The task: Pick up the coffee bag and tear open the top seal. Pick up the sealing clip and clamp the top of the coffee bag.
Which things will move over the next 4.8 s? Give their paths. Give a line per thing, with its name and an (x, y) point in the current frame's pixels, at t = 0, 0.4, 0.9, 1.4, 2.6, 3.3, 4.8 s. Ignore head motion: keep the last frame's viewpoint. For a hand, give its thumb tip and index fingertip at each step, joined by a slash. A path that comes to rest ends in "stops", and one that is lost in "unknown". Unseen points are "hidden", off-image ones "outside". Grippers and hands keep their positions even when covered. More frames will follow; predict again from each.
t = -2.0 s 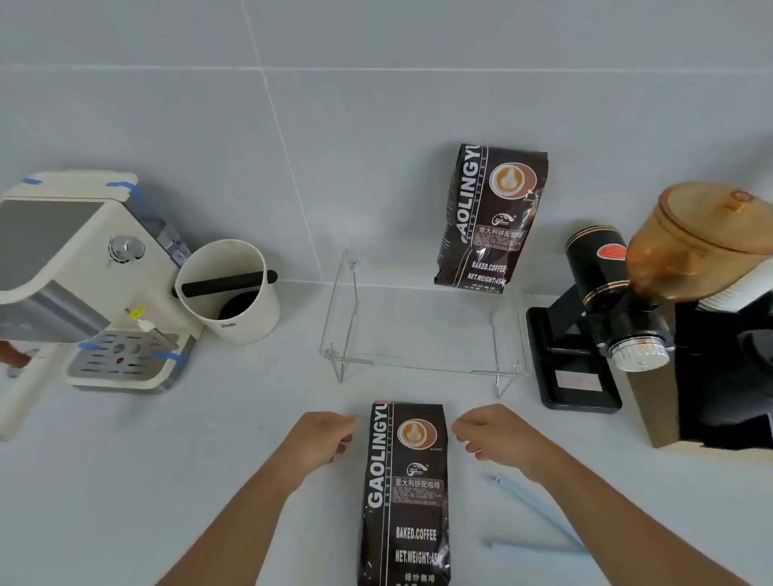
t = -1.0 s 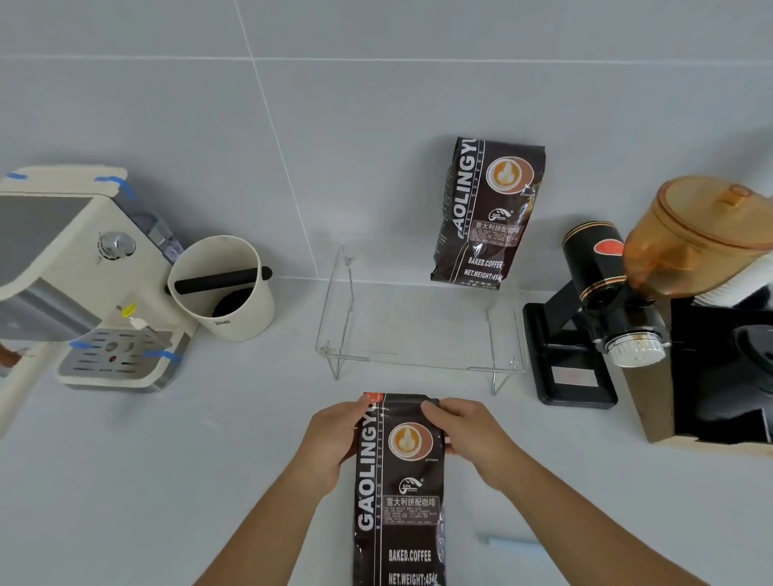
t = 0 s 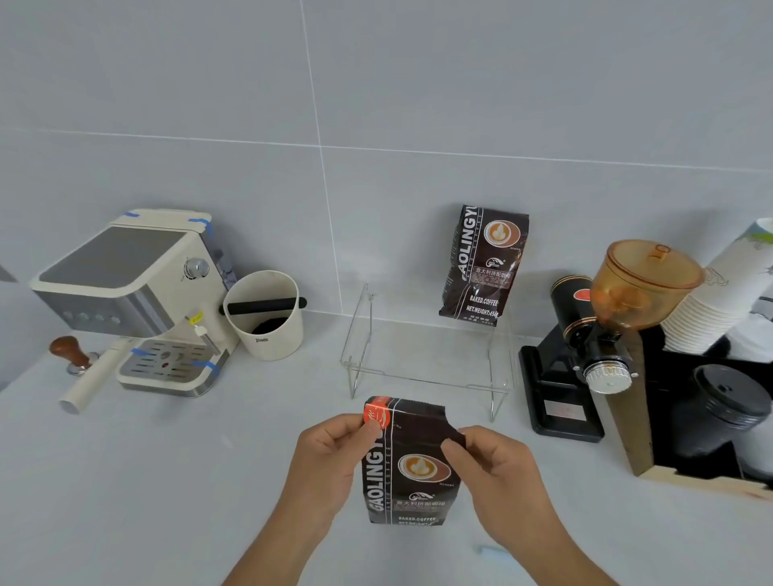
dark brown coffee bag: (411, 469) (413, 490) (412, 503) (414, 494) (415, 496) stops
light blue sealing clip: (495, 552) (495, 552) (495, 552) (495, 552) (495, 552) (495, 552) (489, 436)
left hand: (376, 426)/(388, 429) (377, 445)/(388, 441) (385, 450)/(395, 441) (390, 440)/(398, 431) (387, 452)/(404, 451) (385, 457)/(405, 459) (378, 468)/(385, 449)
right hand: (445, 444)/(440, 461) (449, 465)/(435, 461) (435, 455)/(430, 455) (438, 440)/(434, 449) (449, 458)/(431, 459) (554, 508)/(546, 502) (532, 436)/(523, 433)

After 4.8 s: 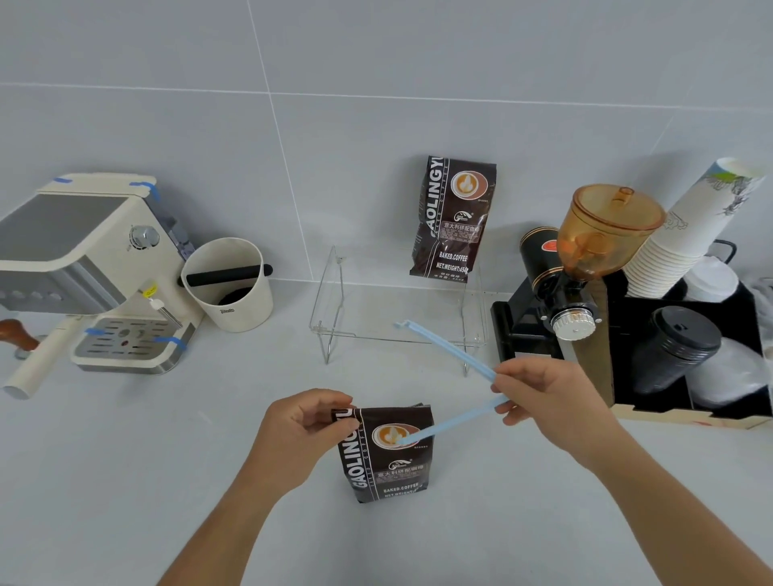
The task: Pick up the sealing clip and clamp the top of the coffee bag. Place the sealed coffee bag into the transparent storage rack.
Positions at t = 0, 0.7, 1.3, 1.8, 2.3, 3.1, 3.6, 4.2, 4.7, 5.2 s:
dark brown coffee bag: (386, 453) (384, 455) (383, 456) (380, 457) (381, 460) (381, 459) (382, 457) (385, 455) (385, 414) (374, 298)
light blue sealing clip: (457, 387) (365, 432) (359, 427) (350, 432) (342, 445) (350, 439) (356, 434) (366, 422) (363, 374) (312, 200)
left hand: (350, 426)/(355, 407) (340, 423)/(349, 417) (338, 427)/(350, 409) (333, 440)/(323, 385) (332, 438)/(323, 419) (335, 424)/(302, 431) (340, 439)/(343, 426) (356, 474)/(347, 432) (353, 427)/(346, 392) (338, 308)/(338, 278)
right hand: (499, 384)/(490, 382) (429, 408)/(421, 408) (428, 436)/(417, 416) (423, 432)/(415, 418) (425, 431)/(415, 422) (415, 424)/(416, 419) (422, 440)/(414, 410) (420, 457)/(408, 440) (422, 421)/(408, 414) (412, 304)/(402, 296)

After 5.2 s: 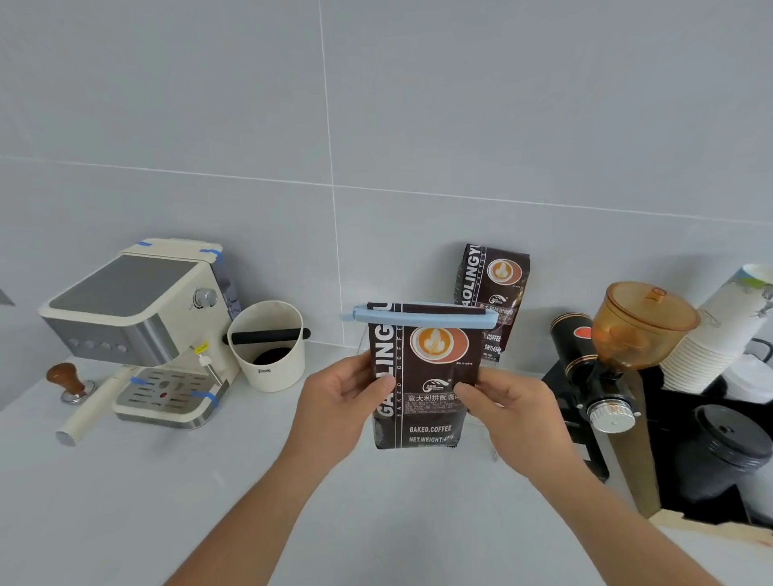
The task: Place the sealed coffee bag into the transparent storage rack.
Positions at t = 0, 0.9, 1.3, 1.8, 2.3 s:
dark brown coffee bag: (423, 377) (406, 290) (404, 297) (408, 290) (409, 289)
light blue sealing clip: (422, 317) (407, 247) (406, 255) (410, 243) (411, 239)
left hand: (386, 383)/(388, 354) (383, 290)/(388, 279) (382, 298)/(389, 282) (388, 292)/(394, 272) (390, 288)/(396, 273)
right hand: (458, 386)/(451, 378) (430, 299)/(418, 288) (427, 304)/(417, 296) (430, 294)/(419, 282) (430, 295)/(420, 280)

